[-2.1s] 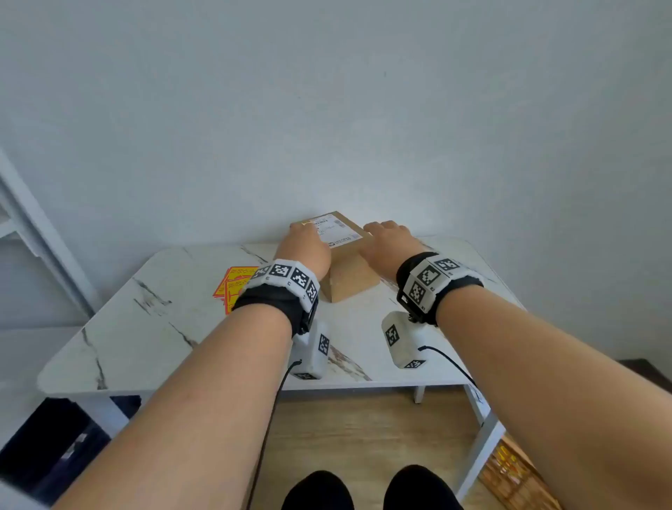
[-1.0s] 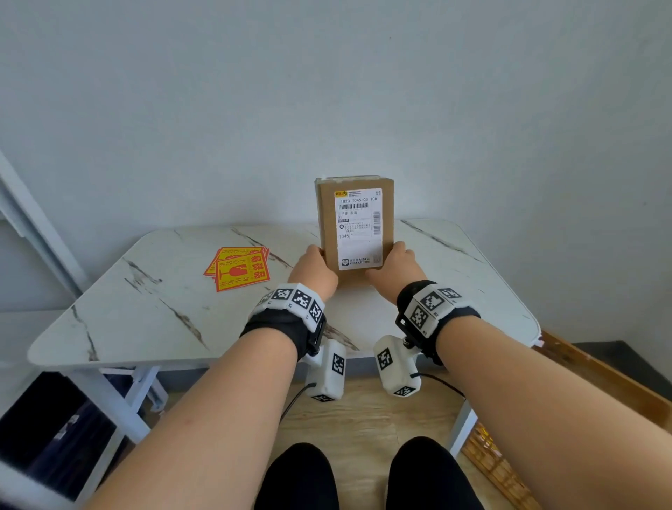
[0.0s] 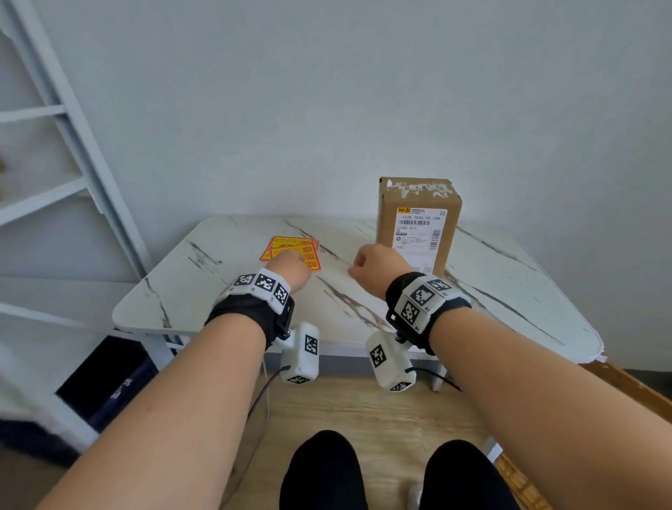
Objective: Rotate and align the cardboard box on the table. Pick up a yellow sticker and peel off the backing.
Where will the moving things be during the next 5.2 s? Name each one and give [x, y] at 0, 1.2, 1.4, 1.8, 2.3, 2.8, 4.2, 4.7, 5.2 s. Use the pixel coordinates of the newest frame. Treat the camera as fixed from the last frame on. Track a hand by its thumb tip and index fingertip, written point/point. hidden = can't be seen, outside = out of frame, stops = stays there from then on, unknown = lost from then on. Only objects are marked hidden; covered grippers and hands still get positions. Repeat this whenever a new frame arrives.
yellow and red fragile sticker: [295, 251] [304, 285] [322, 303] [373, 322] [386, 327] [390, 326] [414, 327] [418, 329] [414, 309]
left hand: [299, 270]/[299, 263] [289, 288]/[287, 270] [305, 306]/[314, 294] [350, 319]/[361, 312] [371, 308]/[365, 296] [366, 315]/[371, 312] [385, 301]/[394, 301] [385, 301]/[390, 300] [376, 306]/[385, 308]
right hand: [356, 267]/[357, 270] [323, 290]/[328, 296] [336, 307]/[343, 310] [371, 323]/[383, 300] [394, 327]/[387, 311] [398, 323]/[406, 291] [422, 291]/[409, 287] [419, 292]/[407, 293] [415, 292]/[414, 264]

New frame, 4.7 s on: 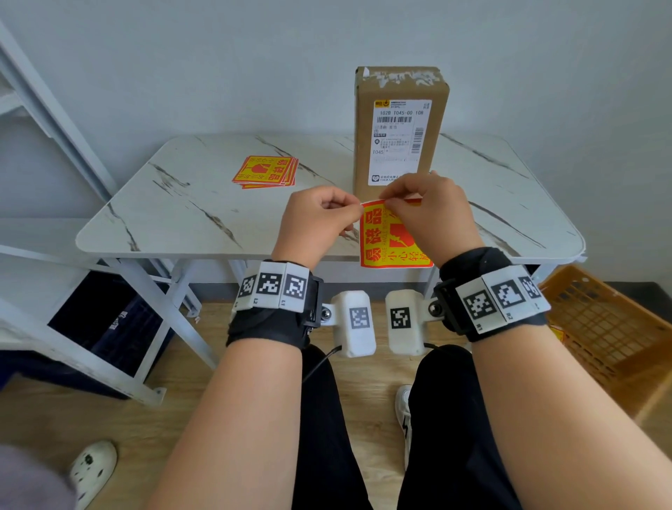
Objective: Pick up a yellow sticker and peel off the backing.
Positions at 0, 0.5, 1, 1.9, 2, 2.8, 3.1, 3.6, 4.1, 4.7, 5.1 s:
yellow and red fragile sticker: [393, 234] [389, 213] [372, 216] [371, 218] [371, 218] [351, 201] [354, 202] [354, 195] [371, 217] stops
white sticker backing paper: hidden hidden hidden hidden hidden [349, 201] [352, 202] [352, 195] [369, 217] stops
left hand: [357, 207]/[363, 205] [348, 213]/[357, 214] [356, 211]/[364, 213] [362, 207]/[371, 204] [363, 208]/[371, 204] [368, 206]/[375, 205] [370, 206]/[377, 205] [368, 198]/[377, 197] stops
right hand: [394, 196]/[382, 198] [389, 195]/[388, 163] [372, 209]/[365, 211] [376, 213]/[372, 216] [377, 212]/[372, 216] [379, 206]/[376, 208] [382, 208]/[379, 209] [383, 201]/[382, 205] [379, 202]/[375, 204] stops

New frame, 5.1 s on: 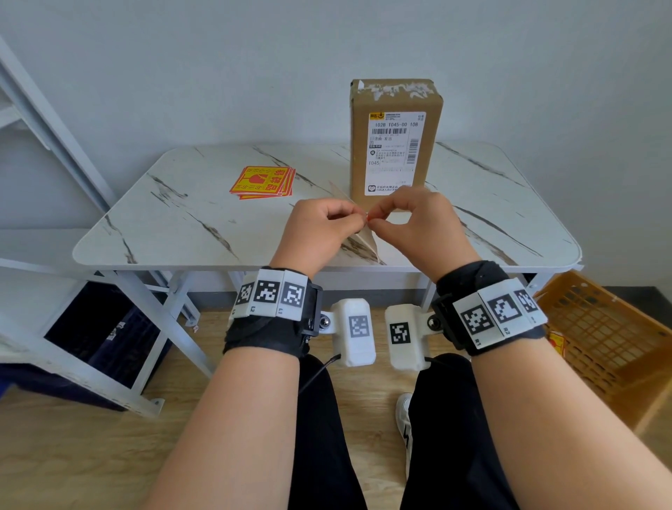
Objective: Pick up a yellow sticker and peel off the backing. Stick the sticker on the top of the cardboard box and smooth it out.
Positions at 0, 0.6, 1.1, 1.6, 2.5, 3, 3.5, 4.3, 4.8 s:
yellow and red fragile sticker: [366, 228] [352, 213] [357, 211] [380, 204] [364, 174] [370, 172] [383, 202] [377, 195] [376, 196]
white sticker backing paper: [364, 228] [350, 213] [355, 211] [363, 203] [283, 194] [288, 197] hidden hidden hidden
left hand: [361, 214]/[370, 212] [366, 212]/[375, 211] [370, 210]/[379, 210] [347, 196]/[354, 203] [236, 201]/[238, 206] [265, 214]/[274, 204] [336, 177]/[346, 170] [351, 173]/[354, 177] [361, 162]/[365, 170]
right hand: [373, 216]/[370, 216] [379, 210]/[379, 215] [381, 207]/[384, 215] [397, 202]/[394, 209] [418, 175]/[408, 182] [401, 181]/[394, 186] [396, 174]/[395, 187] [424, 160]/[415, 168] [401, 169]/[402, 170]

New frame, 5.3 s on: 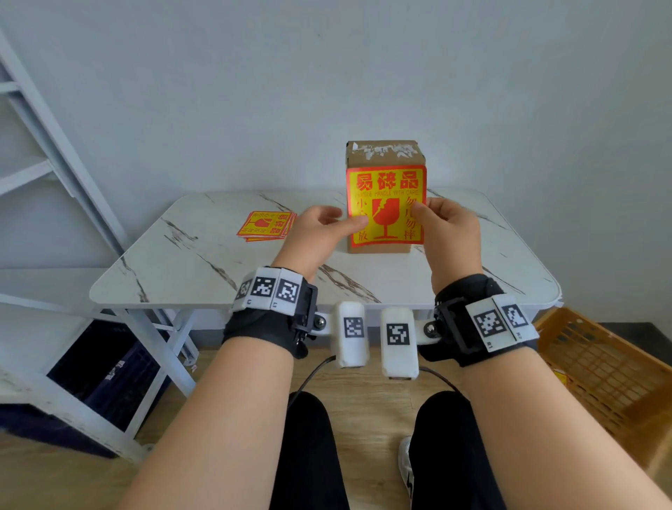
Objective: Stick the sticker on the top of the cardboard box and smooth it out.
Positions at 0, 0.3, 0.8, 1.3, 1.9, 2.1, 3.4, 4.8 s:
yellow and red fragile sticker: [386, 206] [387, 189] [384, 154] [392, 130] [383, 137] [384, 140] [382, 143] [381, 149]
left hand: [366, 213]/[346, 209] [355, 201]/[359, 207] [361, 147]/[368, 163] [368, 123]/[374, 137] [369, 135]/[358, 150] [367, 140]/[359, 155] [363, 145]/[346, 152] [377, 160]/[371, 150]
right hand: [411, 204]/[402, 213] [424, 197]/[413, 191] [422, 149]/[435, 142] [423, 144]/[429, 138] [421, 146]/[413, 142] [421, 148]/[411, 145] [415, 151]/[407, 150] [397, 158]/[404, 148]

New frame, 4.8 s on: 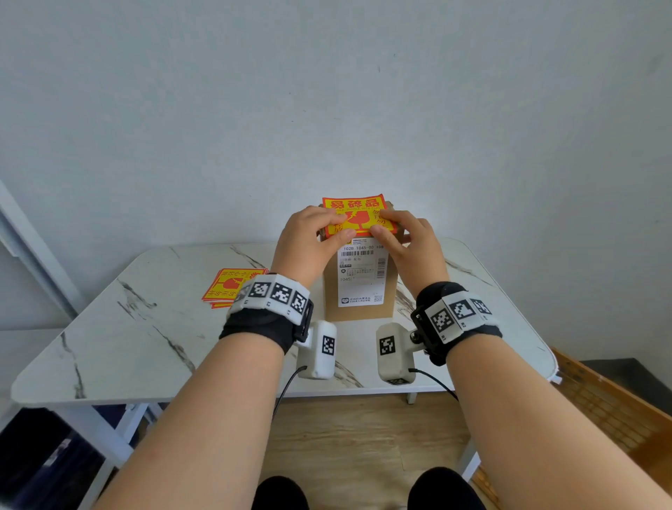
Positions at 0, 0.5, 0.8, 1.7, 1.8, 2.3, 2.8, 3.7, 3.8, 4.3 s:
yellow and red fragile sticker: [357, 216] [356, 216] [357, 217] [361, 227] [361, 233] [360, 254] [357, 271] [357, 266] [357, 264] [351, 252]
left hand: [353, 228]/[347, 215] [341, 231]/[343, 213] [339, 230]/[342, 212] [348, 224]/[345, 207] [349, 222]/[319, 198] [349, 232]/[335, 219] [337, 224]/[334, 235] [323, 215]/[335, 233] [321, 213]/[335, 232] [359, 257]/[331, 231]
right hand: [374, 226]/[382, 212] [377, 228]/[381, 213] [381, 227]/[380, 209] [397, 237]/[391, 209] [397, 235]/[405, 204] [384, 229]/[397, 238] [355, 223]/[374, 231] [386, 223]/[377, 224] [391, 220]/[378, 219] [379, 222]/[367, 229]

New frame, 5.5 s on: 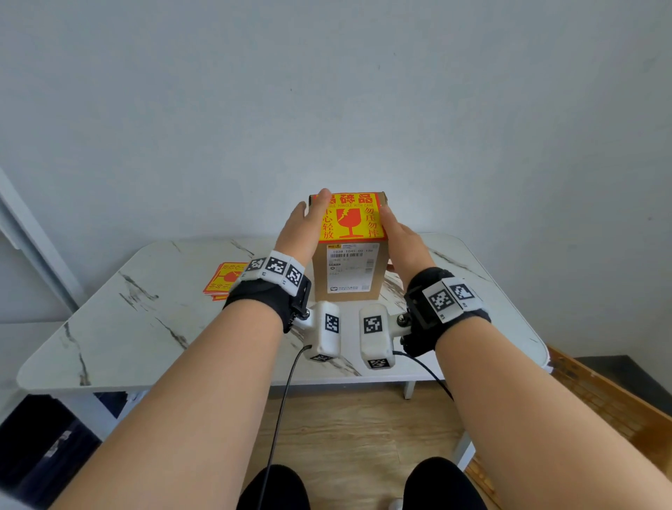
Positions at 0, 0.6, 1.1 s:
cardboard box with shipping label: [350, 248] [345, 239] [341, 219]
yellow and red fragile sticker: [350, 217] [341, 198] [339, 184]
left hand: [330, 180]/[325, 203] [323, 219]/[325, 223] [332, 204]/[319, 205]
right hand: [383, 203]/[365, 226] [360, 259]/[369, 240] [354, 248]/[366, 224]

